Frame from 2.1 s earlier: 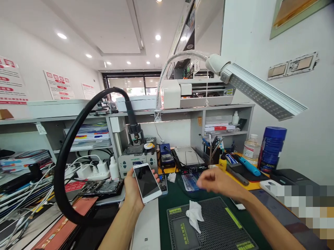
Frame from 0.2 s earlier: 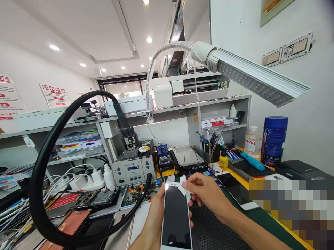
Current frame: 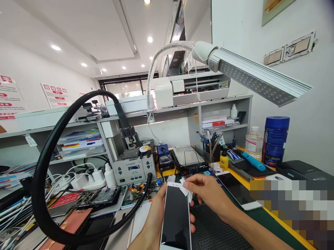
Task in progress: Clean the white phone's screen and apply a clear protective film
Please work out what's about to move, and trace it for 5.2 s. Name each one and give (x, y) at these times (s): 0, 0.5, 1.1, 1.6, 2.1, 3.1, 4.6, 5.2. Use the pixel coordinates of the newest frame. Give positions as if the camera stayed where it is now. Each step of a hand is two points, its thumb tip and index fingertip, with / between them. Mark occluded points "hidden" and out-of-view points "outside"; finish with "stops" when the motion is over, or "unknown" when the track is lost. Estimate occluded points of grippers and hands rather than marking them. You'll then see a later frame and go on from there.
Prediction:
white smartphone: (176, 217) (181, 225) (181, 231) (177, 211) (168, 208) (169, 207) (186, 237) (177, 223)
white cleaning wipe: (185, 187) (180, 194) (178, 197) (163, 243) (161, 242) (176, 206) (189, 199) (190, 198)
left hand: (171, 182)/(194, 202) (175, 183)/(203, 228) (173, 182)/(199, 205) (167, 183)/(184, 192) (158, 182)/(173, 191) (158, 178)/(174, 185) (184, 194)/(205, 214) (171, 186)/(188, 196)
right hand: (183, 182)/(183, 186) (180, 188)/(180, 194) (180, 193)/(177, 199) (166, 237)/(163, 246) (168, 243)/outside (173, 200)/(180, 204) (182, 191)/(188, 197) (184, 187)/(190, 192)

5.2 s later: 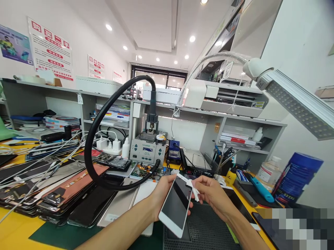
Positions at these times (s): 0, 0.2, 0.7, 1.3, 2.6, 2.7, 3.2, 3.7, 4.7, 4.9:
white smartphone: (177, 204) (176, 205) (173, 197) (173, 197) (174, 196) (173, 196) (172, 195) stops
white cleaning wipe: (194, 190) (192, 191) (182, 203) (179, 215) (183, 192) (180, 193) (181, 206) (177, 207) (166, 210) (165, 210)
left hand: (179, 174)/(193, 188) (178, 175)/(190, 186) (174, 171)/(176, 180) (174, 171)/(174, 181) (173, 171)/(175, 179) (173, 172)/(174, 179) (171, 171)/(171, 179) (169, 169)/(170, 178) (167, 170)/(175, 182) (168, 170)/(174, 180)
right hand: (192, 180)/(194, 186) (190, 181)/(194, 187) (182, 202)/(182, 207) (182, 230)/(179, 223) (179, 188)/(183, 189) (179, 188)/(182, 192) (176, 202)/(185, 209) (180, 215)/(180, 216) (169, 216)/(167, 221) (168, 215)/(164, 219)

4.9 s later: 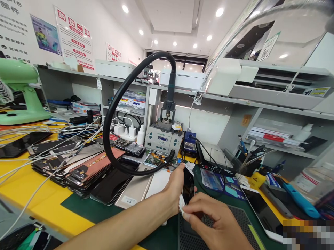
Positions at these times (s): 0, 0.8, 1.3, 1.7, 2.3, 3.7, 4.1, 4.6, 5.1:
white smartphone: (188, 187) (197, 216) (194, 204) (191, 191) (191, 196) (206, 202) (204, 221) (207, 224) (207, 224)
white cleaning wipe: (182, 204) (199, 178) (204, 179) (207, 177) (231, 177) (225, 188) stops
left hand: (184, 163)/(192, 174) (198, 171)/(212, 193) (197, 169)/(211, 189) (197, 160)/(210, 173) (195, 168)/(206, 180) (190, 156)/(195, 159) (192, 160)/(194, 165) (186, 155)/(187, 160) (178, 150)/(179, 154)
right hand: (187, 212)/(181, 215) (203, 182)/(198, 179) (214, 178)/(209, 182) (221, 177)/(218, 181) (251, 178)/(249, 177) (220, 232)/(206, 182) outside/(203, 198) (230, 203)/(224, 189) (227, 165)/(226, 165)

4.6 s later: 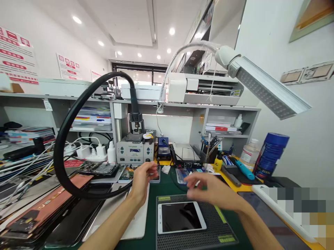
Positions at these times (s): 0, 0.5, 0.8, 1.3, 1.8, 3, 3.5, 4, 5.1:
clear screen protector: hidden (184, 153) (184, 153) (184, 153) (184, 153) hidden (185, 153) (186, 153) (170, 151)
left hand: (154, 161)/(157, 165) (146, 158)/(149, 161) (147, 157)/(151, 160) (151, 158)/(155, 162) (154, 159)/(157, 164) (156, 160)/(160, 166) (156, 160)/(161, 165) (155, 160)/(161, 165) (167, 163)/(168, 157)
right hand: (192, 191)/(189, 180) (194, 158)/(194, 159) (193, 162)/(194, 164) (191, 158)/(191, 159) (195, 156)/(194, 157) unknown

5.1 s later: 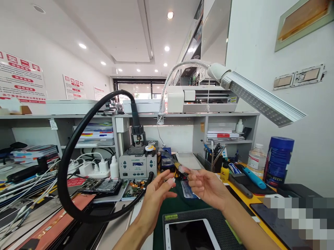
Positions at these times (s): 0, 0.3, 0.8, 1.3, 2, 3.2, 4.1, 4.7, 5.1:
clear screen protector: (173, 163) (169, 178) (172, 175) (172, 172) (184, 164) (201, 161) (183, 167) (182, 166) (179, 169)
clear backing sheet: (173, 163) (167, 177) (163, 169) (171, 182) (171, 175) (165, 165) (166, 165) stops
left hand: (171, 177)/(171, 170) (168, 176)/(169, 174) (170, 179)/(169, 188) (168, 177)/(168, 186) (164, 176)/(162, 186) (164, 175)/(165, 172) (165, 175)/(166, 172) (166, 176)/(167, 173) (177, 183)/(177, 181)
right hand: (195, 175)/(187, 168) (189, 189)/(176, 179) (192, 186)/(179, 183) (189, 180)/(181, 175) (195, 172)/(188, 167) (200, 168)/(203, 161) (196, 168)/(193, 169) (193, 167)/(192, 169) (187, 174)/(184, 176)

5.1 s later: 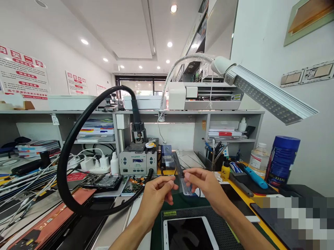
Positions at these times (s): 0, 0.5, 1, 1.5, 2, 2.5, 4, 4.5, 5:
clear screen protector: (178, 167) (180, 167) (179, 166) (180, 165) (179, 164) (186, 162) (220, 146) (217, 145) (217, 145)
clear backing sheet: (168, 162) (169, 162) (169, 164) (170, 163) (169, 163) (174, 164) (196, 161) stops
left hand: (176, 180)/(176, 179) (180, 183)/(180, 183) (178, 182)/(180, 184) (177, 181)/(180, 186) (179, 183)/(181, 191) (177, 177)/(177, 185) (199, 161)/(196, 163) (197, 161)/(193, 162) (196, 161)/(191, 161)
right hand: (187, 172)/(184, 174) (186, 177)/(184, 169) (184, 182)/(183, 168) (178, 193)/(181, 165) (180, 191)/(181, 167) (182, 191)/(183, 168) (228, 158)/(223, 154) stops

